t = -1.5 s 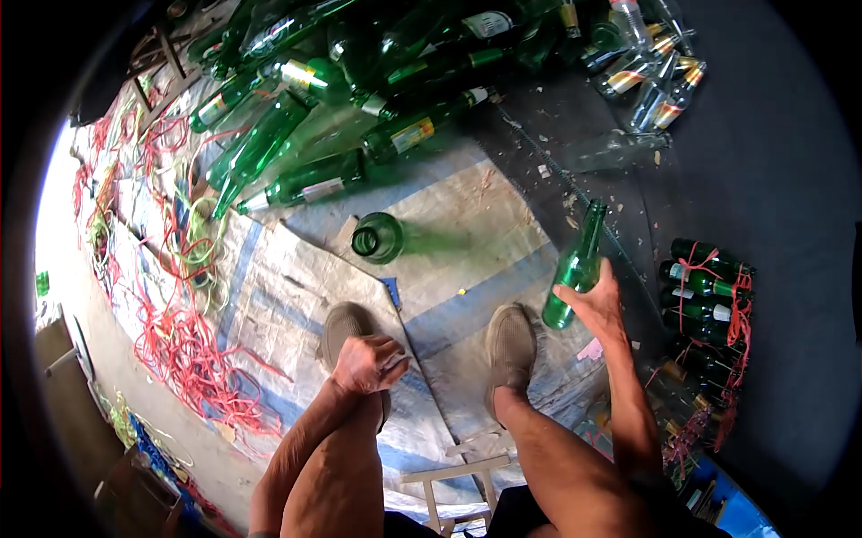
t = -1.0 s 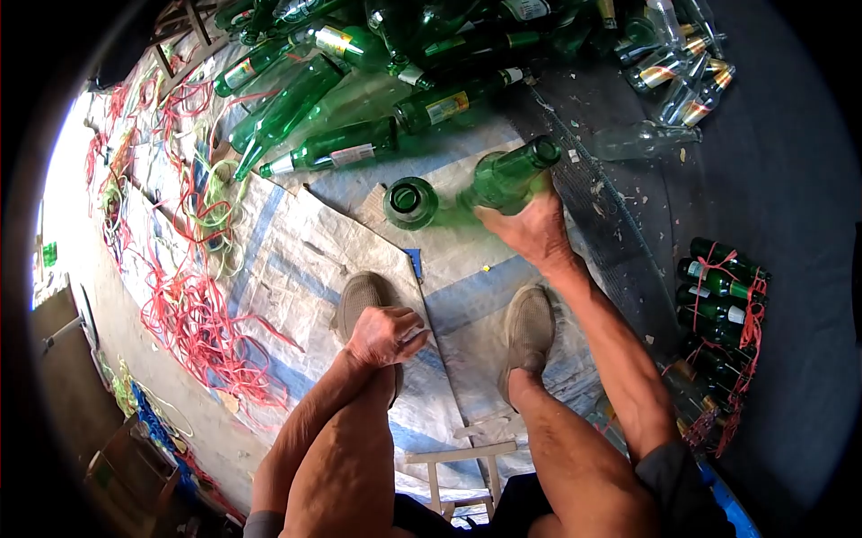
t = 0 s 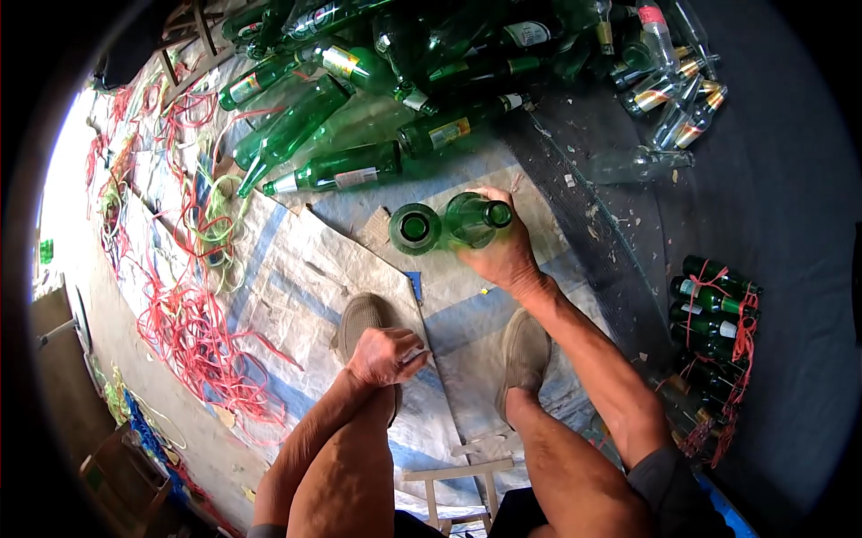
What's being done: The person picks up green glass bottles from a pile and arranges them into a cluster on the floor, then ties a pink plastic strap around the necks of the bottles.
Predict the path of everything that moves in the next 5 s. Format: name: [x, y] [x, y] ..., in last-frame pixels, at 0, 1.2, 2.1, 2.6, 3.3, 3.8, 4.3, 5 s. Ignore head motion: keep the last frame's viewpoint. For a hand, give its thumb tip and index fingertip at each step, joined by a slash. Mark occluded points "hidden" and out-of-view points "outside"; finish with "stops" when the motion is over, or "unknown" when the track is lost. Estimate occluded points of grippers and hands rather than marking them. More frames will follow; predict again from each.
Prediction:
green bottle with yellow label: [455, 126] [455, 126] [455, 126] [455, 126] [455, 126] [463, 140] [517, 163] [543, 209]
right hand: [453, 239]/[476, 192] [446, 248]/[463, 206] [447, 247]/[461, 209] [467, 242]/[472, 203] [528, 112]/[515, 85] [535, 149]/[532, 132] [575, 200]/[585, 189] [569, 208]/[583, 201]

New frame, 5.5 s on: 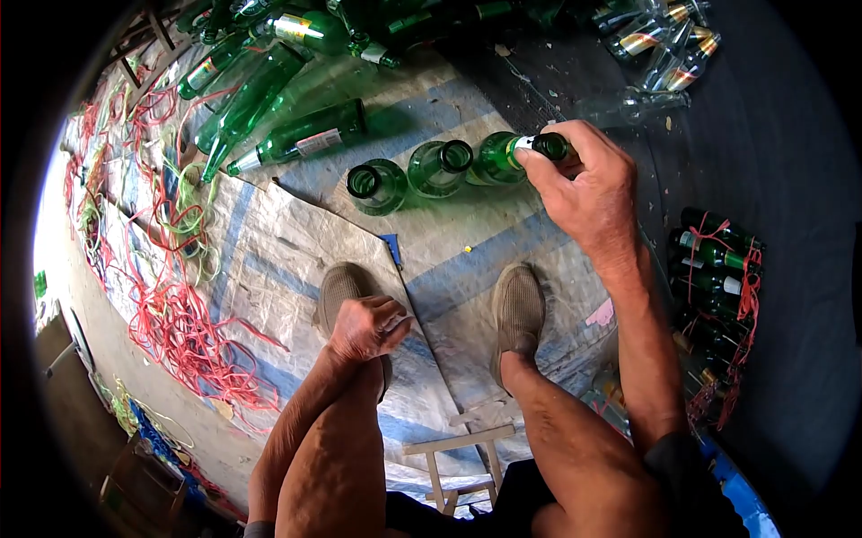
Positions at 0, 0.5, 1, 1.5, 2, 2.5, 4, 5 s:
green bottle with white label: [304, 137] [304, 137] [304, 137] [304, 137] [304, 137] [307, 141] [374, 303] [526, 222]
left hand: [407, 322]/[399, 318] [407, 322]/[399, 318] [408, 322]/[399, 318] [405, 323]/[398, 317] [282, 199]/[272, 170] [264, 181]/[259, 167] [345, 364]/[329, 345] [448, 329]/[444, 299]
right hand: [524, 154]/[545, 143] [510, 157]/[530, 143] [501, 169]/[522, 147] [508, 201]/[533, 153] [530, 233]/[541, 203] [526, 238]/[532, 218] [382, 348]/[365, 293] [509, 237]/[531, 196]

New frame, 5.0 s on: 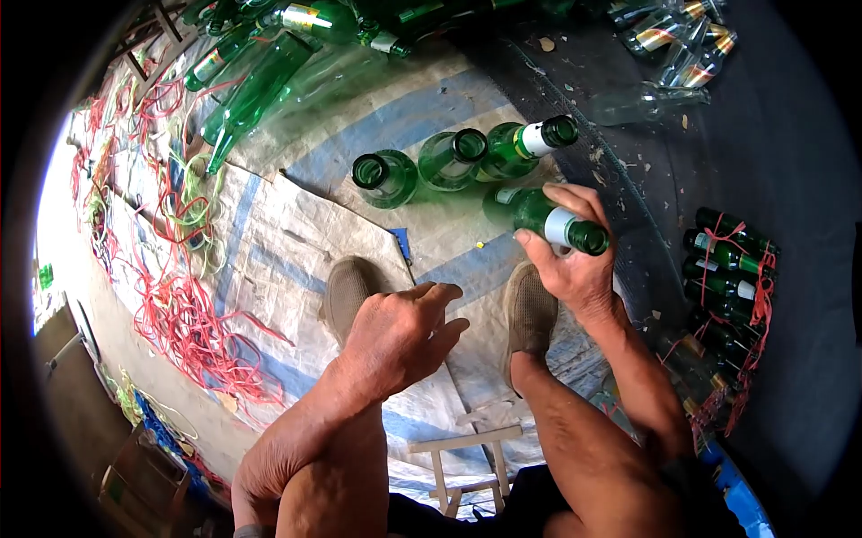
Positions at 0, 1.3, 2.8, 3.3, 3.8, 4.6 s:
green bottle with white label: [541, 218] [521, 206] stops
plain green glass bottle: [256, 97] [256, 97] [257, 218] [338, 309] [416, 281] [459, 237]
left hand: [458, 329]/[454, 297] [282, 218]/[273, 206] [248, 313]/[236, 303] [304, 385]/[289, 351] [407, 351]/[405, 298] [464, 285]/[468, 248]
right hand: [524, 233]/[548, 190] [514, 245]/[546, 176] [510, 294]/[518, 259] [433, 337]/[421, 305] [440, 310]/[446, 252] [488, 267]/[504, 250]

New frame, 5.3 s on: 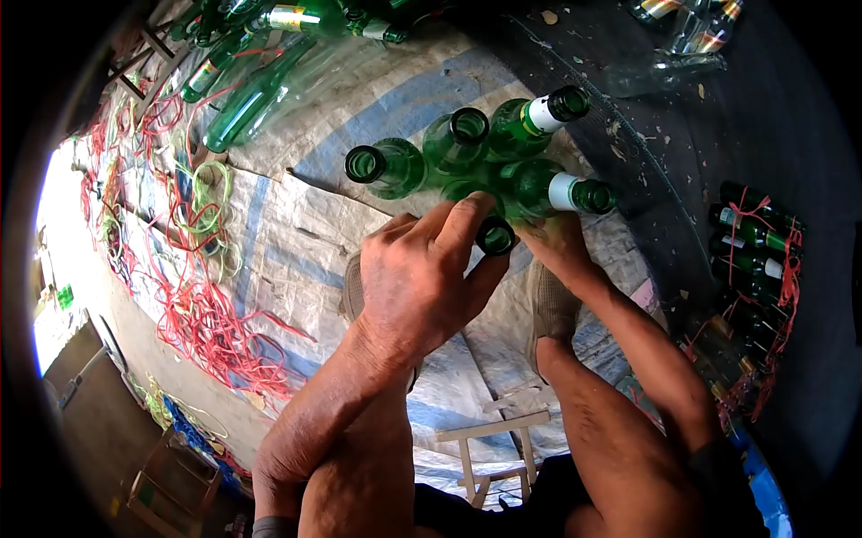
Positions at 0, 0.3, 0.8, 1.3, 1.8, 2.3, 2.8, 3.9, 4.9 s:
plain green glass bottle: [252, 100] [252, 100] [252, 100] [252, 100] [252, 100] [252, 100] [258, 100] [253, 241] [306, 290]
left hand: [496, 244]/[486, 204] [467, 251]/[440, 198] [459, 231]/[441, 187] [462, 226]/[447, 184] [424, 240]/[415, 214] [221, 153]/[205, 128] [225, 148]/[211, 127] [274, 288]/[248, 286] [364, 305]/[320, 250]
right hand: [505, 220]/[519, 215] [503, 216]/[515, 188] [503, 215]/[516, 187] [508, 212]/[513, 187] [525, 215]/[510, 195] [533, 223]/[524, 201] [527, 230]/[523, 207] [518, 220]/[518, 197] [503, 210]/[515, 180]

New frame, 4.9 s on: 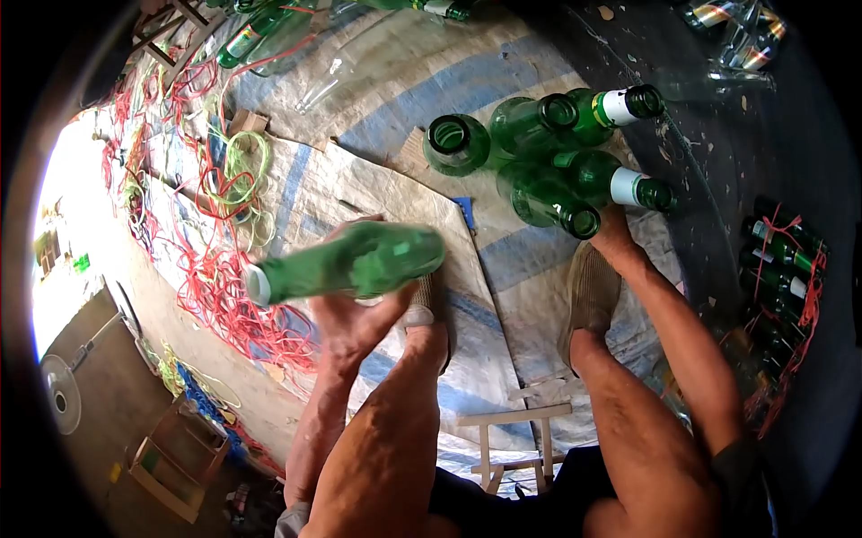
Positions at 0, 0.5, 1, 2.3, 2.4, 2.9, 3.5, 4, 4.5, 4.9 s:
plain green glass bottle: [356, 264] [455, 229] [476, 216] stops
green bottle with yellow label: outside outside outside outside outside outside outside [369, 8] [338, 21] [298, 121]
left hand: [417, 283]/[373, 222] [478, 242]/[451, 183] [491, 237]/[457, 177] [398, 169]/[392, 151] [393, 114]/[392, 110] [440, 8]/[446, 20] [441, 9]/[449, 24] [413, 35]/[425, 47] [346, 70]/[363, 80] [283, 213]/[316, 210]
right hand: [555, 200]/[568, 171] [559, 201]/[570, 176] [560, 201]/[566, 180] [560, 207]/[564, 188] [561, 210]/[560, 190] [575, 240]/[566, 219] [593, 221]/[573, 212] [593, 212]/[572, 205] [588, 217]/[580, 187] [562, 201]/[569, 173]

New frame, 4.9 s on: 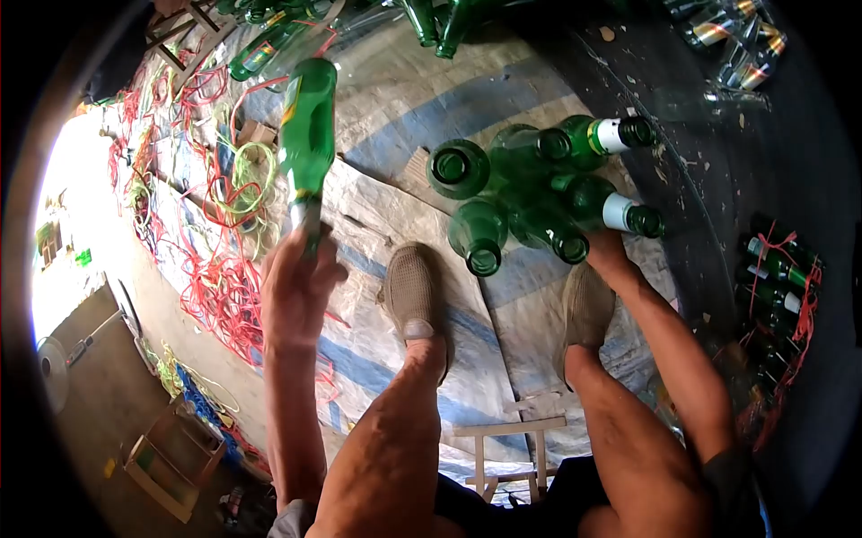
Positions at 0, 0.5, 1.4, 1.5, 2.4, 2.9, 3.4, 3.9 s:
green bottle with yellow label: [307, 140] [367, 307] [476, 305] [481, 308] [500, 290] stops
left hand: [292, 230]/[324, 228] [316, 392]/[329, 401] [469, 374]/[429, 362] [484, 374]/[440, 357] [470, 296]/[466, 258] [468, 293]/[464, 259] [466, 288]/[462, 259] [446, 270]/[445, 253]
right hand: [559, 221]/[567, 194] [568, 243]/[583, 235] [497, 297]/[501, 250] [499, 295]/[503, 249] [503, 287]/[503, 238] [504, 285]/[499, 236] [497, 286]/[497, 234] [513, 284]/[516, 249]

